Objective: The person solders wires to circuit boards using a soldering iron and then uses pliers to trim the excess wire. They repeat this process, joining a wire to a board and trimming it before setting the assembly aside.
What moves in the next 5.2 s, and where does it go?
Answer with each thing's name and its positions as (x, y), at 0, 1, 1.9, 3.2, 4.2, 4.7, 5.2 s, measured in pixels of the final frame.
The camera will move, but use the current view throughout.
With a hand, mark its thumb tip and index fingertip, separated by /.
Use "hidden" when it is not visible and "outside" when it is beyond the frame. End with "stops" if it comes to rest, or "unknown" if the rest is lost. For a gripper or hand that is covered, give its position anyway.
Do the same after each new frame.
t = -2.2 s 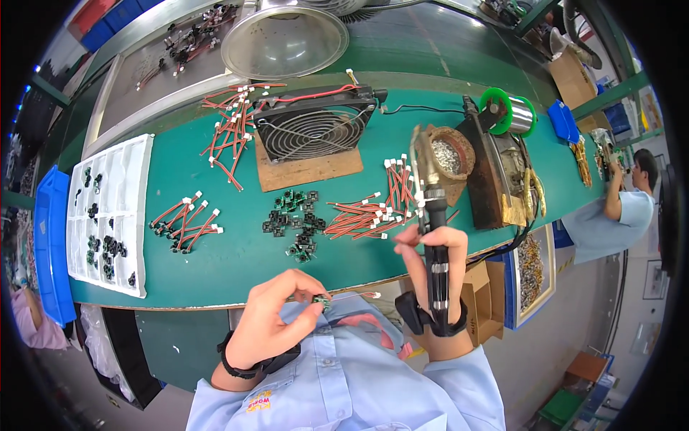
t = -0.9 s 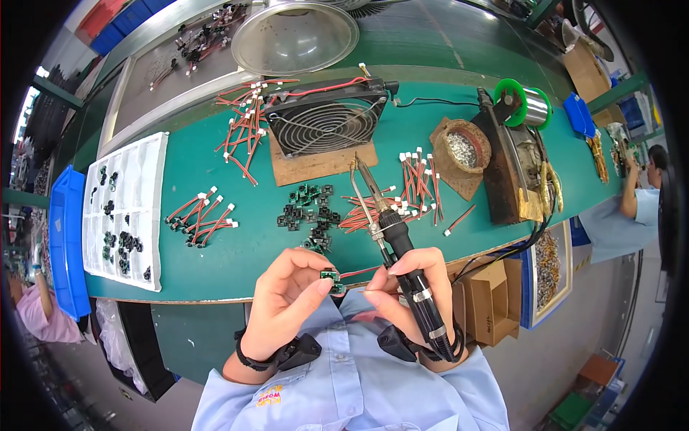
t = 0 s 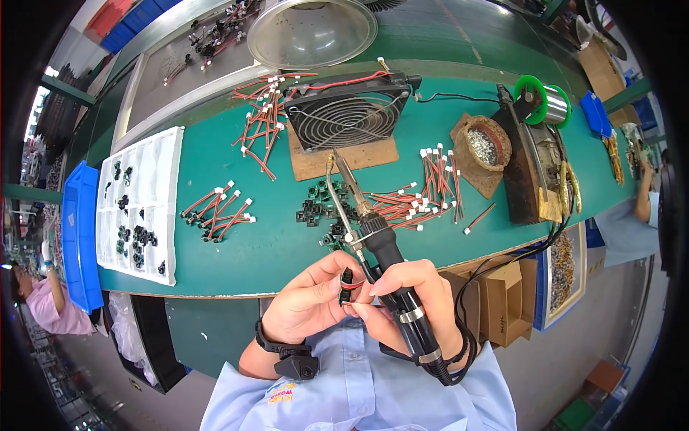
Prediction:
black soldering iron with solder feed tube: (385, 253) (386, 253) (385, 253) (426, 295) (403, 311) stops
small green circuit board with red lead: (346, 287) (349, 286) (351, 287) (316, 244) stops
red and black wire with white connector: (361, 303) (365, 304) (367, 304) (353, 234) stops
left hand: (334, 276)/(355, 269) (336, 276)/(352, 268) (337, 278)/(353, 267) (314, 248)/(316, 243) (314, 251)/(313, 242) stops
right hand: (355, 309)/(381, 284) (355, 307)/(380, 284) (358, 304)/(380, 281) (408, 330)/(436, 295) (398, 338)/(398, 320) (399, 338)/(399, 321) (394, 343)/(403, 322)

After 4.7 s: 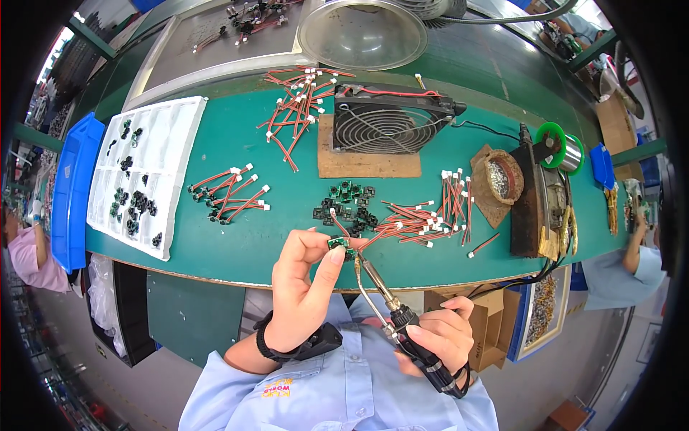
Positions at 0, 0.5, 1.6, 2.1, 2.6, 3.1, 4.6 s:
black soldering iron with solder feed tube: (406, 321) (405, 324) (497, 266) (451, 293) (449, 299) (415, 280) (414, 265)
small green circuit board with red lead: (341, 247) (340, 246) (224, 222) stops
red and black wire with white connector: (376, 237) (375, 238) (255, 209) (263, 223) stops
red and black wire with white connector: (484, 245) (484, 245) (484, 245) (434, 261) (397, 303) (385, 298) (390, 309)
left hand: (335, 252)/(333, 245) (336, 251)/(332, 247) (215, 219)/(221, 208) (257, 248)/(256, 232) (367, 302)/(370, 293) (371, 300)/(376, 291) (357, 301)/(375, 291)
right hand: (396, 347)/(403, 330) (390, 351)/(406, 331) (471, 269)/(488, 265) (427, 298)/(435, 303) (414, 314)/(437, 320) (386, 304)/(406, 298) (383, 311)/(412, 287)

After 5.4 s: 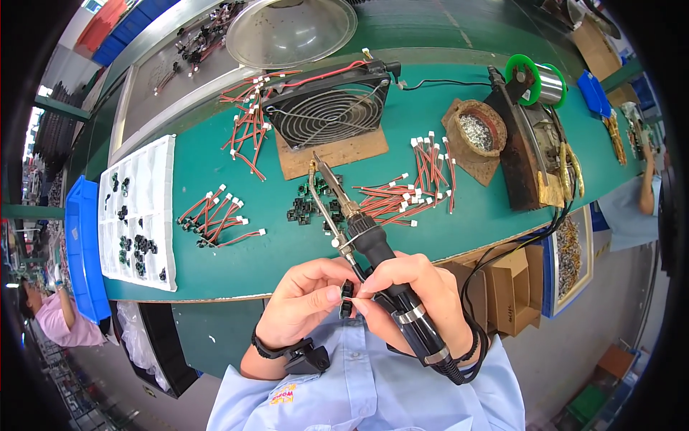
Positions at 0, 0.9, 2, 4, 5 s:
black soldering iron with solder feed tube: (379, 253) (381, 252) (473, 219) (405, 311) (407, 312)
red and black wire with white connector: (361, 300) (365, 300) (372, 264) (350, 231) (353, 231)
small green circuit board: (347, 300) (349, 303) (333, 286) (325, 259) (327, 259)
left hand: (333, 292)/(352, 280) (334, 299)/(345, 286) (326, 283)/(321, 274) (325, 259)/(315, 254) (326, 261)/(317, 255)
right hand: (359, 301)/(375, 280) (364, 300)/(378, 275) (440, 243)/(460, 222) (404, 336)/(401, 321) (405, 338)/(402, 325)

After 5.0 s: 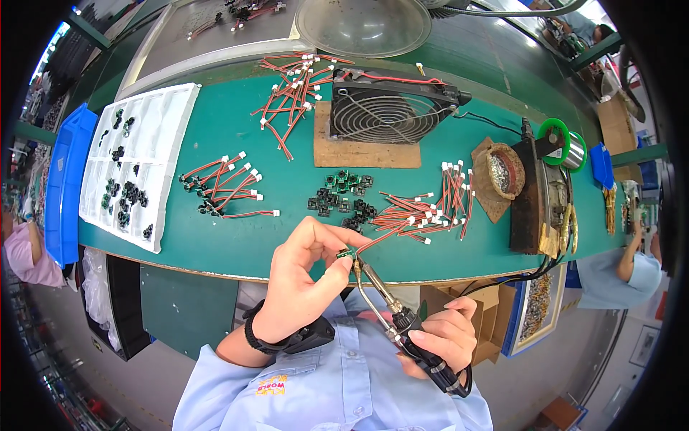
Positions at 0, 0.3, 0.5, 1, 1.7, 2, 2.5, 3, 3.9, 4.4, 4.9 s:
black soldering iron with solder feed tube: (408, 323) (407, 324) (406, 326) (433, 329) (466, 244) (423, 232) (470, 233) (461, 250) (418, 258) (410, 261) (411, 262)
red and black wire with white connector: (383, 236) (383, 234) (382, 235) (383, 236) (364, 235) (351, 233) (349, 225) (386, 257) (371, 283) (367, 283) hidden
small green circuit board: (348, 258) (346, 258) (345, 258) (347, 262) (327, 261) (319, 261) (320, 257) (351, 268) (357, 281) (359, 282) hidden
left hand: (346, 259)/(338, 251) (344, 259)/(337, 251) (342, 261)/(335, 252) (344, 262)/(333, 251) (319, 257)/(312, 252) (311, 258)/(303, 251) (314, 257)/(307, 247) (345, 275)/(342, 251) (346, 268)/(365, 258) (342, 272)/(368, 262) unknown
right hand: (399, 347)/(406, 335) (395, 353)/(410, 335) (394, 357)/(410, 336) (414, 356)/(437, 337) (439, 259)/(450, 249) (411, 253)/(410, 240) (438, 233)/(451, 230) (419, 279)/(459, 257) (372, 306)/(409, 281) (363, 309)/(400, 289) (366, 309)/(402, 288)

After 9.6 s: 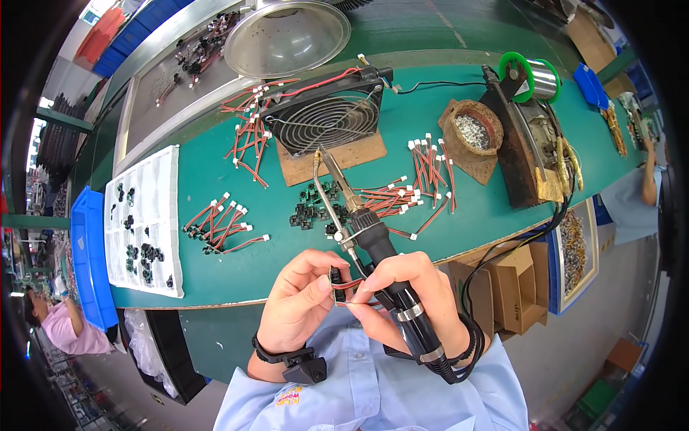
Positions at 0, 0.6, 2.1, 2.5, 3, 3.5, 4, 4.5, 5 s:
black soldering iron with solder feed tube: (380, 251) (388, 249) (404, 304) (404, 303) (403, 310) (403, 313) (496, 215) (407, 309) (405, 309)
red and black wire with white connector: (349, 283) (352, 278) (304, 226) (304, 227) (303, 229) (306, 231) (354, 247) (304, 227) (304, 229)
small green circuit board: (337, 286) (334, 282) (312, 243) (313, 245) (312, 246) (313, 247) (315, 255) (307, 244) (307, 244)
red and black wire with white connector: (360, 304) (363, 299) (342, 228) (343, 229) (344, 231) (346, 234) (366, 246) (342, 226) (341, 225)
left hand: (320, 281)/(336, 259) (322, 281)/(339, 263) (311, 247)/(313, 240) (312, 249)/(313, 242) (311, 251)/(306, 250) (311, 251)/(308, 250) (302, 252)/(310, 253) (298, 248)/(308, 245) (300, 247)/(308, 244)
right hand: (352, 306)/(373, 279) (361, 302)/(374, 275) (401, 332)/(403, 307) (399, 333)/(405, 308) (398, 336)/(398, 320) (400, 339)/(401, 322) (490, 226)/(508, 204) (399, 338)/(397, 328) (399, 336)/(395, 327)

